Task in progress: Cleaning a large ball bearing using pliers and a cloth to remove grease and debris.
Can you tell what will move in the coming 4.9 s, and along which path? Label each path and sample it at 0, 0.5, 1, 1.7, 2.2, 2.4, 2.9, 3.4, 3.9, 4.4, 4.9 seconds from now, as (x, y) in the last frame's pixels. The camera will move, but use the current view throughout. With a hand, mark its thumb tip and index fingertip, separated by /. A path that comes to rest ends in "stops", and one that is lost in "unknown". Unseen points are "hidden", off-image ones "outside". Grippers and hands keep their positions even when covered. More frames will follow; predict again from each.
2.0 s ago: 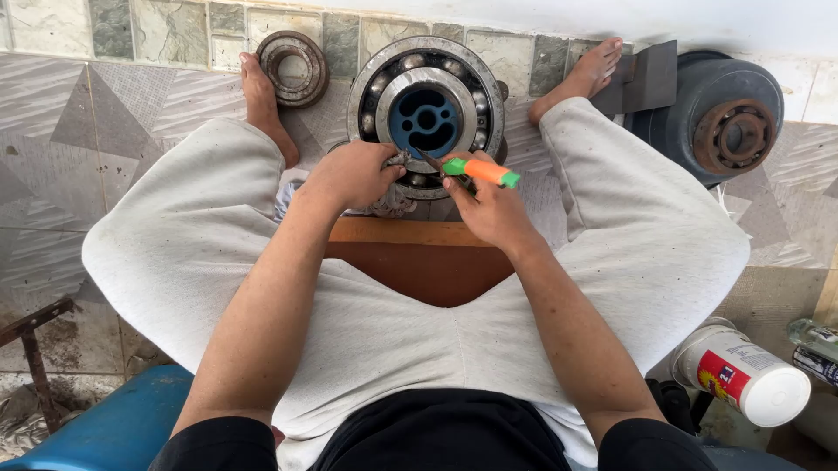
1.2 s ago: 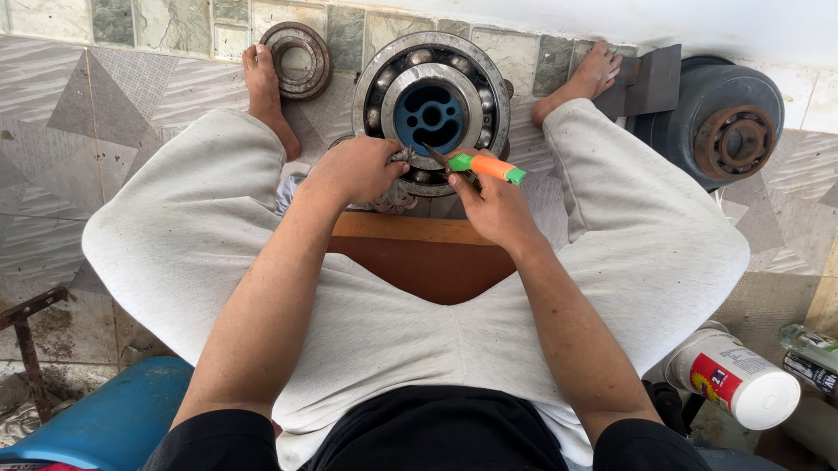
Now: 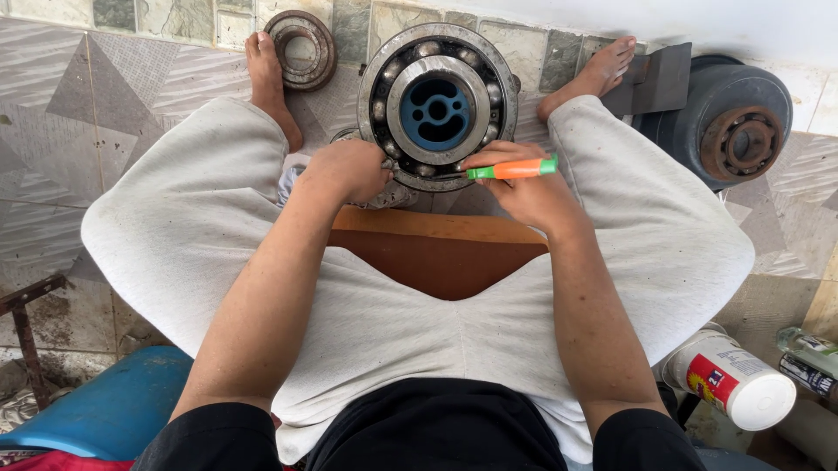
green and orange pruning shears: (495, 171) (482, 156) (486, 152) (454, 154) (460, 152) (470, 148) (489, 141) (501, 136) (497, 118) (516, 122) (455, 128)
grease-stained gray rag: (388, 192) (384, 191) (385, 190) (386, 189) (385, 189) (390, 188) (400, 182) (440, 180) (438, 179) (461, 178) (391, 184)
left hand: (385, 172)/(374, 172) (383, 172)/(371, 177) (381, 172)/(370, 179) (382, 173)/(371, 181) (382, 172)/(370, 180) (382, 171)/(370, 180) (418, 147)/(411, 142) (453, 148)/(431, 177) (448, 151)/(434, 148) (456, 193)/(449, 183) (396, 158)/(389, 150)
right hand: (475, 172)/(463, 170) (447, 166)/(463, 164) (465, 174)/(467, 113) (463, 174)/(441, 144) (442, 172)/(444, 140) (454, 170)/(452, 145) (473, 159)/(469, 131) (481, 152)/(478, 118) (513, 113)/(520, 102) (513, 115)/(526, 78) (446, 133)/(438, 108)

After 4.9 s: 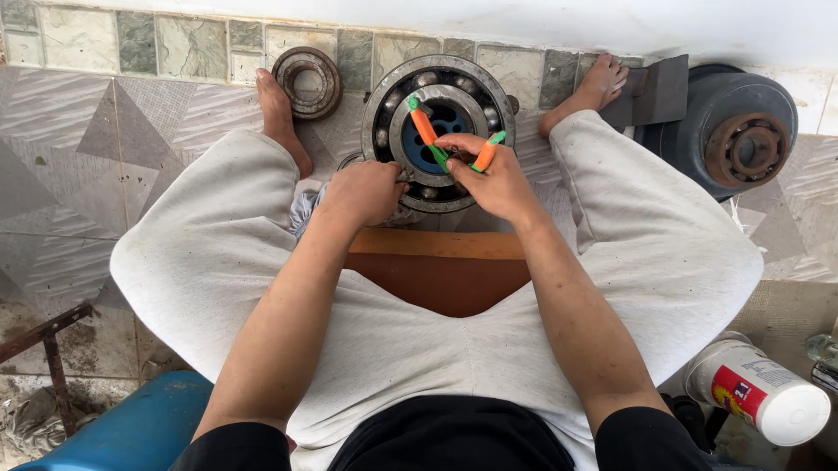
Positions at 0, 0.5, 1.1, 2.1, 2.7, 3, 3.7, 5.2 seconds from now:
green and orange pruning shears: (456, 156) (439, 169) (431, 182) (438, 167) (482, 149) (506, 139) (453, 168) (463, 162)
grease-stained gray rag: (398, 209) (400, 210) (385, 211) (382, 210) (414, 207) (440, 213) (404, 214) (400, 217)
left hand: (402, 185)/(395, 177) (403, 188)/(393, 183) (373, 187)/(363, 190) (367, 185)/(364, 187) (440, 172)/(433, 191) (462, 180)/(443, 203) (404, 196)/(393, 198) (398, 199)/(387, 205)
right hand: (448, 161)/(439, 137) (433, 180)/(433, 169) (432, 191)/(429, 181) (425, 177)/(429, 167) (465, 152)/(463, 145) (491, 136)/(489, 129) (442, 184)/(439, 166) (448, 176)/(455, 165)

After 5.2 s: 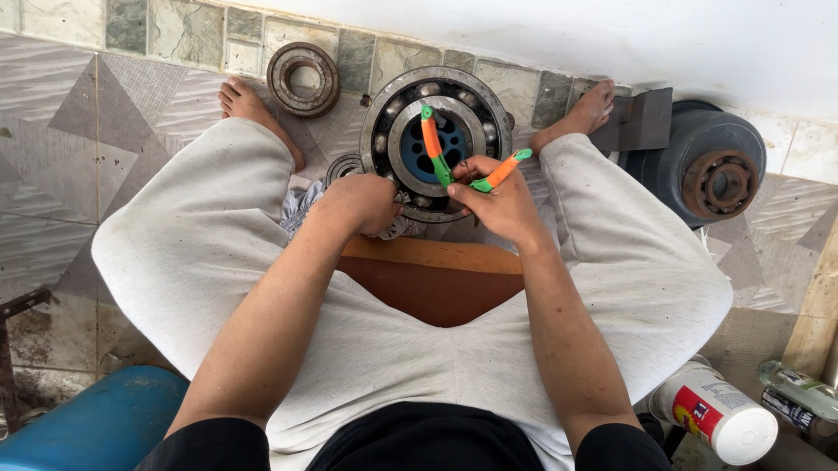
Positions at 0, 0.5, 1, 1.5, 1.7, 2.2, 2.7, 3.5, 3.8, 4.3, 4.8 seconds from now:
green and orange pruning shears: (461, 175) (473, 180) (474, 180) (431, 198) (429, 194) (477, 160) (509, 210) (440, 245) (439, 242) (446, 249) (447, 249)
grease-stained gray rag: (393, 224) (397, 223) (403, 221) (377, 220) (374, 217) (399, 213) (390, 220) stops
left hand: (392, 206)/(381, 211) (395, 205)/(386, 204) (399, 205)/(389, 203) (364, 180)/(355, 183) (362, 182)/(352, 188) (432, 167)/(424, 186) (400, 172)/(391, 158) (399, 184)/(392, 172) stops
right hand: (445, 188)/(452, 178) (459, 188)/(464, 168) (461, 192)/(464, 190) (439, 207)/(430, 194) (425, 206)/(422, 192) (460, 173)/(461, 158) (482, 214)/(472, 197) (450, 252)/(433, 234) (448, 235)/(433, 233) (446, 246)/(440, 245) (446, 237)/(438, 241)

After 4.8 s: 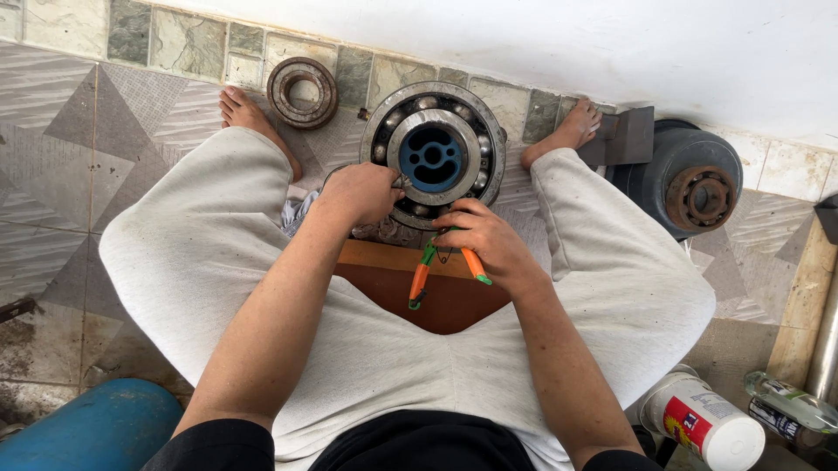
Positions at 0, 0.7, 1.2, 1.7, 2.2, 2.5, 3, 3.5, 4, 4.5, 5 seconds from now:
green and orange pruning shears: (444, 253) (458, 254) (468, 221) (466, 223) (482, 222) (485, 222) (474, 232) (452, 238) (449, 238) (461, 239) (455, 232)
grease-stained gray rag: (385, 229) (407, 227) (414, 217) (410, 208) (421, 213) (412, 212) (387, 212) (389, 214) (389, 216) (391, 219) (399, 215)
left hand: (399, 191)/(394, 178) (444, 207)/(438, 203) (439, 178)/(431, 168) (411, 190)/(430, 162) (456, 192)/(438, 181) (438, 187)/(431, 177) (390, 167)/(373, 150) (388, 170)/(375, 155) (392, 174)/(377, 163) (392, 174)/(378, 158) (419, 159)/(403, 150)
right hand: (443, 241)/(435, 245) (468, 239)/(439, 238) (455, 207)/(452, 212) (454, 210)/(455, 202) (468, 207)/(465, 213) (467, 206)/(464, 208) (462, 218)/(462, 227) (448, 220)/(453, 229) (439, 217)/(435, 228) (451, 219)/(442, 230) (440, 221)/(437, 228)

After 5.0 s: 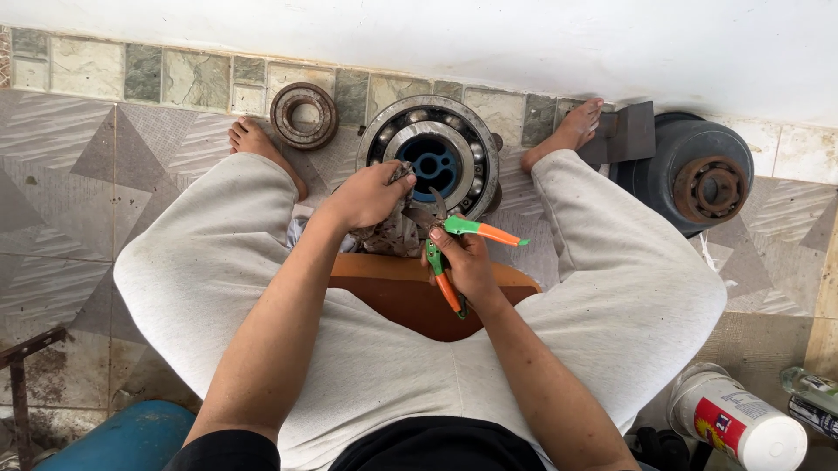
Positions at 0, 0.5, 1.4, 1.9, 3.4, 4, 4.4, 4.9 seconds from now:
green and orange pruning shears: (450, 241) (491, 225) (457, 245) (462, 239) (458, 231) (544, 206) (527, 206) (509, 200)
grease-stained gray rag: (394, 228) (406, 229) (397, 236) (394, 237) (383, 235) (420, 236) stops
left hand: (408, 173)/(395, 164) (429, 190)/(431, 190) (411, 200)/(399, 186) (416, 197)/(402, 184) (394, 197)/(398, 198) (432, 227)/(427, 215) (428, 244)/(433, 227) (424, 250)/(435, 225)
right hand: (435, 231)/(433, 238) (475, 211)/(472, 222) (444, 232)/(446, 248) (440, 227)/(446, 239) (440, 224)/(445, 248) (531, 189)/(515, 191) (513, 189)/(503, 205) (495, 183)/(486, 197)

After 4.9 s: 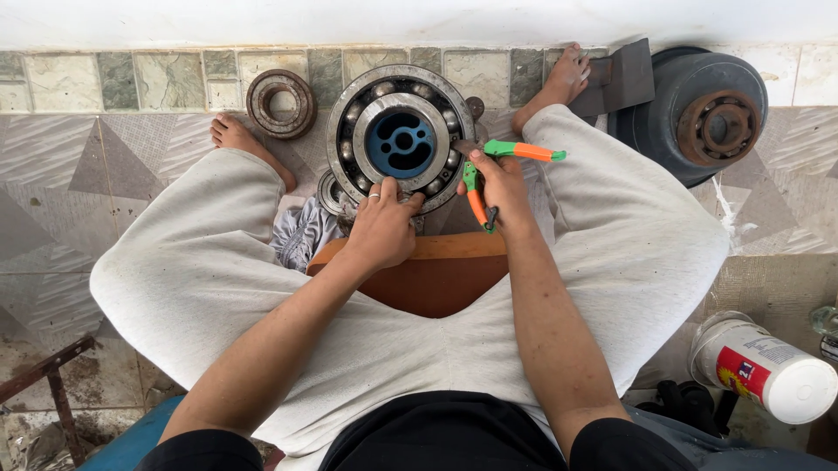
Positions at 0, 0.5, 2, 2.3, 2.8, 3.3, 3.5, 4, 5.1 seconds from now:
green and orange pruning shears: (490, 165) (484, 163) (485, 160) (485, 159) (501, 151) (483, 145) (482, 146) (484, 145) (442, 112)
grease-stained gray rag: (406, 215) (406, 217) (413, 216) (415, 213) (419, 200) (418, 201) (419, 196) (403, 196) (405, 219)
left hand: (409, 227)/(419, 200) (400, 219)/(410, 213) (408, 182)/(423, 157) (406, 189)/(424, 151) (415, 199)/(427, 148) (415, 199)/(430, 153) (412, 198)/(428, 146) (393, 178)/(395, 178) (410, 173)/(405, 177)
right hand: (472, 149)/(466, 164) (466, 149)/(458, 168) (467, 144)/(461, 161) (468, 143)/(459, 161) (490, 131)/(479, 146) (469, 127)/(458, 146) (465, 131)/(457, 150) (472, 130)/(463, 140) (439, 198)/(432, 184)

